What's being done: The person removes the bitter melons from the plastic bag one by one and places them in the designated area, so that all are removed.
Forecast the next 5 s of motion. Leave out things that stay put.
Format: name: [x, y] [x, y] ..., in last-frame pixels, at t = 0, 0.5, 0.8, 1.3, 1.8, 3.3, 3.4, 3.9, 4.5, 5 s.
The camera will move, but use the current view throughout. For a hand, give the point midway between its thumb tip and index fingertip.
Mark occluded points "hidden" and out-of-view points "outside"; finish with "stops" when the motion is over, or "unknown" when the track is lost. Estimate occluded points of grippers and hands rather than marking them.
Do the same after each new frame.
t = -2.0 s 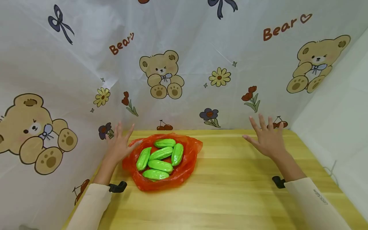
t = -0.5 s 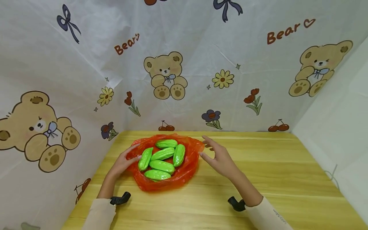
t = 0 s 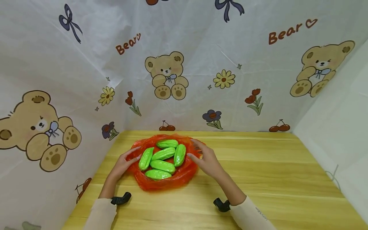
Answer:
green bitter melon: [180, 155] [180, 155] [180, 155] [179, 155] [180, 155] [180, 154] [180, 154] [181, 154] [181, 152] [188, 151]
right hand: [191, 148] [185, 150] [184, 151] [182, 152] [180, 155] [181, 149] [182, 149] [182, 149] [182, 147] [190, 149]

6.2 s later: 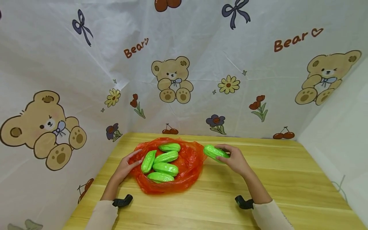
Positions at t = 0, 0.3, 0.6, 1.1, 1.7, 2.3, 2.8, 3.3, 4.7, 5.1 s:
green bitter melon: [216, 153] [219, 153] [223, 153] [227, 156] stops
right hand: [218, 153] [221, 152] [225, 152] [230, 155] [231, 156] [232, 156] [233, 156] [234, 156] [213, 152] [203, 159]

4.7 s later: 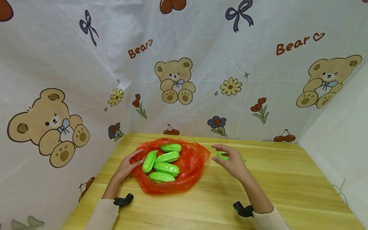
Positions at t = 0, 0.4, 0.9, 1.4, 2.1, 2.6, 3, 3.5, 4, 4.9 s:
right hand: [215, 153] [204, 159] [194, 163] [183, 163] [176, 166] [174, 168] [173, 168] [172, 169] [171, 169] [175, 166]

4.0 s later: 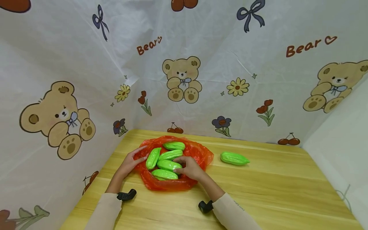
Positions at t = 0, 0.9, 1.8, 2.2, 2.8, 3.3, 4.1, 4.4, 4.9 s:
green bitter melon: [170, 166] [173, 164] [187, 165] [196, 165] [209, 162] [218, 158] [235, 152] [239, 152] [246, 152]
right hand: [175, 167] [179, 164] [195, 165] [204, 165] [218, 163] [228, 159] [245, 154] [249, 153] [257, 153]

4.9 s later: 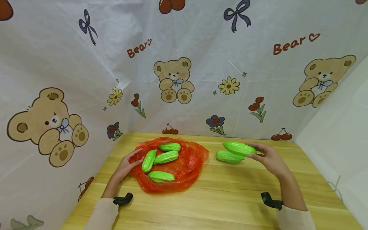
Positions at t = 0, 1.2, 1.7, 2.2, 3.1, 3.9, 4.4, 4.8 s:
green bitter melon: [240, 149] [257, 152] [259, 156] [263, 160] [263, 162] stops
right hand: [250, 149] [269, 152] [271, 155] [275, 159] [273, 161] [275, 160] [277, 158] [277, 152]

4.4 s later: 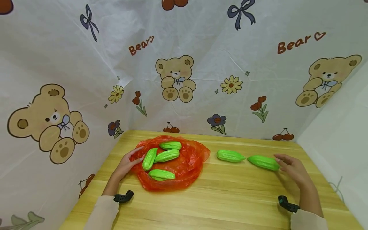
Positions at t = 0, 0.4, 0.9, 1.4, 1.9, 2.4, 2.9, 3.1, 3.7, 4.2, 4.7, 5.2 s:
right hand: [279, 158] [279, 152] [262, 147] [243, 146] [226, 149] [210, 158] [196, 160] [191, 159] [176, 163] [171, 168] [169, 172] [167, 175]

